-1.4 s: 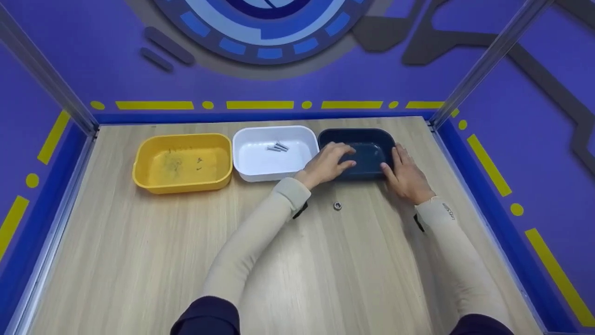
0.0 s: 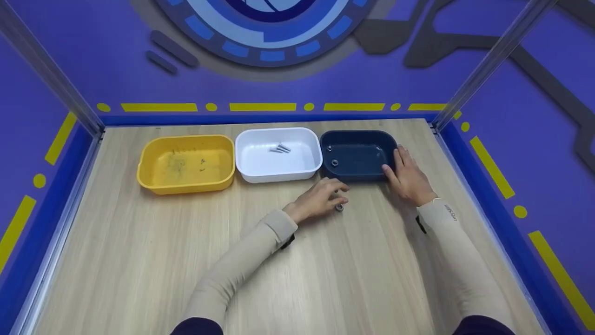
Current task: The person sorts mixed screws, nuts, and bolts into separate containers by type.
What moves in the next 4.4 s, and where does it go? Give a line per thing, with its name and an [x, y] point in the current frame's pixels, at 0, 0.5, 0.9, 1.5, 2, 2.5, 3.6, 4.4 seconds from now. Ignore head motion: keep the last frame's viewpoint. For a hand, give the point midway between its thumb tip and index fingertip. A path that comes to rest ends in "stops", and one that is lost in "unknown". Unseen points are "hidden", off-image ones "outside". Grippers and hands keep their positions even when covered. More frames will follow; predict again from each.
silver metal nut: [339, 207] [340, 207] [340, 207] [340, 206] [340, 206] [344, 205] [358, 184] [369, 164]
left hand: [351, 198] [347, 206] [347, 209] [345, 211] [345, 211] [349, 209] [362, 191] [374, 169]

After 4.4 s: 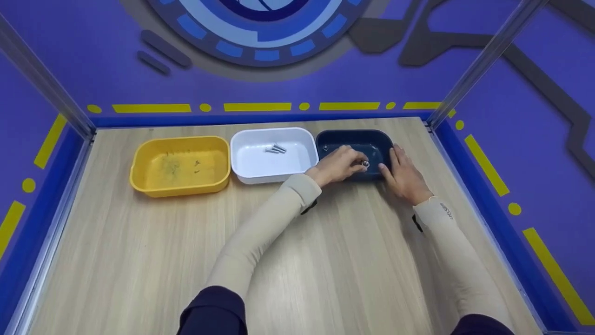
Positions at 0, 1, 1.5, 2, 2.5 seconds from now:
silver metal nut: [365, 164] [357, 137] hidden hidden hidden
left hand: [371, 169] [361, 145] [363, 143] [364, 145] [360, 149]

